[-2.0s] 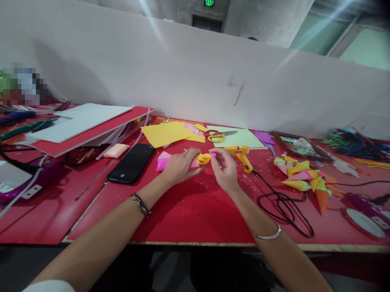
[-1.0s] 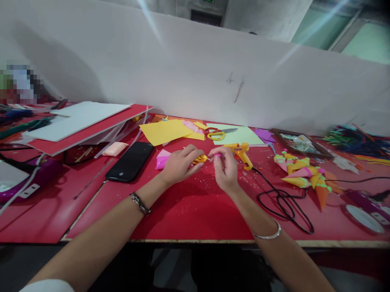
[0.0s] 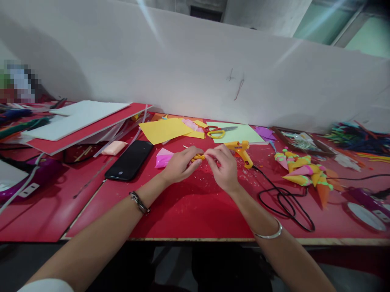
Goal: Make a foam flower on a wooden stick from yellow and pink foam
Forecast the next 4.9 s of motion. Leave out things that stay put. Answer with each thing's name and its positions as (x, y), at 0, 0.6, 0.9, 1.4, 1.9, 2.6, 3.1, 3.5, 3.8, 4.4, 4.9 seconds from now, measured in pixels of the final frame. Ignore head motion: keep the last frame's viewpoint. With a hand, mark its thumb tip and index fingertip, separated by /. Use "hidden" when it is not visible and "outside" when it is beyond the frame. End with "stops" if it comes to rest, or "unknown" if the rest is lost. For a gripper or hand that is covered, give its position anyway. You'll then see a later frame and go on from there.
pink paper cone with yellow swirl top: (197, 157) (198, 155) (198, 156) (196, 155) (195, 154) (190, 149) (172, 142) (181, 146) (183, 147) (188, 149) (186, 147)
bag of pink foam clay: (163, 161) (163, 161) (163, 161) (163, 161) (163, 161) (163, 161) (175, 160) (184, 166) (188, 170) stops
small pink foam ball: hidden (210, 152) (207, 150) (203, 151) (204, 151) (198, 141) (177, 133) (186, 136) (189, 138) (196, 140) (193, 135)
left hand: (201, 161)/(203, 157) (201, 157)/(202, 156) (201, 156)/(201, 160) (200, 153)/(200, 158) (201, 154)/(200, 158) (196, 155)/(194, 147) (176, 148)/(170, 149) (187, 151)/(182, 155) (189, 153)/(184, 154) (196, 158)/(196, 154) (195, 152)/(188, 157)
right hand: (208, 157)/(203, 156) (209, 152)/(208, 148) (209, 152)/(208, 146) (208, 155)/(202, 149) (206, 155)/(201, 147) (209, 151)/(208, 142) (199, 163)/(194, 159) (193, 164)/(189, 160) (197, 160)/(196, 158) (199, 155)/(196, 154) (202, 153)/(196, 148)

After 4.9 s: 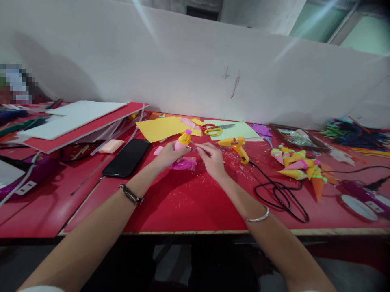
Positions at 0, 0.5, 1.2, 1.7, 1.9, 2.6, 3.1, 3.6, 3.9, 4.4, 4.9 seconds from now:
pink paper cone with yellow swirl top: (182, 144) (180, 143) (180, 144) (181, 146) (181, 147) (189, 152) (192, 153) (192, 155) (193, 154) (157, 136) (163, 137)
small pink foam ball: (189, 131) (185, 129) (184, 128) (180, 127) (180, 127) (187, 134) (189, 134) (191, 135) (192, 136) (148, 114) (156, 118)
left hand: (191, 148)/(185, 153) (191, 146)/(193, 146) (188, 142)/(188, 147) (189, 145)/(189, 146) (189, 145)/(190, 146) (197, 156)/(196, 156) (197, 154)/(197, 155) (198, 157)/(198, 156) (199, 160)/(199, 157) (164, 128)/(165, 132) (173, 134)/(171, 139)
right hand: (198, 149)/(193, 144) (200, 149)/(198, 148) (203, 147)/(198, 146) (203, 147)/(197, 144) (201, 148)/(200, 149) (204, 146)/(200, 142) (200, 149)/(194, 144) (199, 149)/(195, 147) (196, 151)/(197, 141) (195, 149)/(191, 145) (182, 150)/(179, 152)

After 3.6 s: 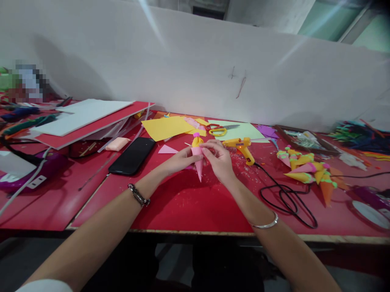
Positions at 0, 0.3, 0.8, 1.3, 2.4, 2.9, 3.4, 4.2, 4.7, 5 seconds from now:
pink paper cone with yellow swirl top: (197, 154) (198, 154) (162, 134) (169, 136) (187, 147) (189, 148) (195, 150) (196, 150) (187, 144) (182, 141)
small pink foam ball: (196, 135) (197, 135) (154, 112) (162, 117) (186, 132) (187, 133) (195, 134) (196, 131) (187, 125) (181, 126)
left hand: (203, 156)/(203, 156) (204, 160)/(204, 157) (169, 127)/(171, 131) (178, 133)/(176, 138) (196, 146)/(191, 147) (202, 153)/(193, 149) (207, 159)/(200, 152) (207, 159)/(203, 149) (198, 151)/(191, 149) (192, 148)/(184, 147)
right hand: (204, 148)/(200, 146) (201, 150)/(202, 141) (200, 148)/(196, 145) (186, 149)/(183, 152) (203, 145)/(203, 149) (206, 142)/(205, 141) (201, 145)/(197, 144) (200, 147)/(201, 141) (206, 149)/(206, 149) (202, 165)/(201, 163)

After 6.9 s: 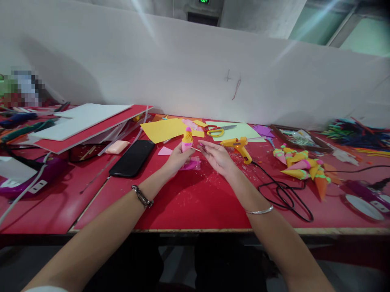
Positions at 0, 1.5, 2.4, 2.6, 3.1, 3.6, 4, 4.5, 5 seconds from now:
pink paper cone with yellow swirl top: (187, 144) (189, 148) (194, 153) (194, 153) (194, 153) (194, 153) (183, 145) stops
small pink foam ball: (188, 130) (187, 131) (191, 135) (191, 136) (192, 136) (192, 136) (179, 129) (181, 130) (183, 130)
left hand: (195, 150)/(192, 150) (196, 148)/(200, 152) (201, 156)/(201, 161) (201, 157)/(200, 161) (201, 159)/(201, 163) (201, 161)/(201, 164) (190, 149)/(188, 154) stops
right hand: (204, 148)/(203, 142) (204, 145)/(203, 144) (200, 148)/(198, 146) (199, 147)/(198, 146) (199, 147)/(197, 140) (200, 146)/(198, 139) (202, 164)/(199, 163) (199, 164)/(192, 159) (202, 153)/(199, 156)

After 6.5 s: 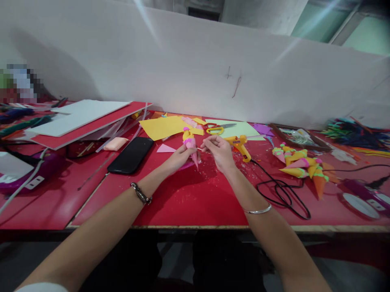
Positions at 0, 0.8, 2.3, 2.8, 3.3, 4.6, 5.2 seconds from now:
small pink foam ball: (186, 129) (192, 131) (182, 125) (183, 126) (189, 124) (194, 128) (194, 129)
left hand: (197, 150)/(197, 155) (200, 153)/(202, 157) (188, 147)/(190, 150) (188, 147)/(191, 152) (189, 146)/(192, 151) (197, 153)/(199, 155) (199, 153)/(198, 157)
right hand: (205, 140)/(206, 140) (199, 145)/(195, 140) (200, 158)/(194, 156) (198, 159)/(195, 160) (208, 142)/(204, 139) (202, 141)/(198, 138) (197, 144)/(194, 139)

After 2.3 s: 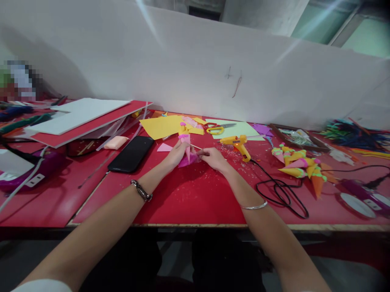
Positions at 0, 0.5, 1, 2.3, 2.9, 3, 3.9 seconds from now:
pink paper cone with yellow swirl top: (185, 141) (185, 141) (187, 139) (195, 145) (194, 146) (194, 145) (186, 138)
small pink foam ball: (183, 124) (184, 125) (190, 123) (195, 128) (195, 128) (195, 128) (186, 119)
left hand: (189, 146)/(190, 149) (189, 146)/(191, 151) (190, 145)/(192, 151) (198, 152)/(200, 154) (200, 152)/(198, 156) (200, 153)/(198, 156) (190, 149)/(188, 147)
right hand: (200, 157)/(194, 155) (198, 158)/(195, 159) (208, 141)/(205, 139) (203, 140)/(199, 138) (198, 143)/(195, 139) (200, 142)/(195, 139) (204, 141)/(201, 136)

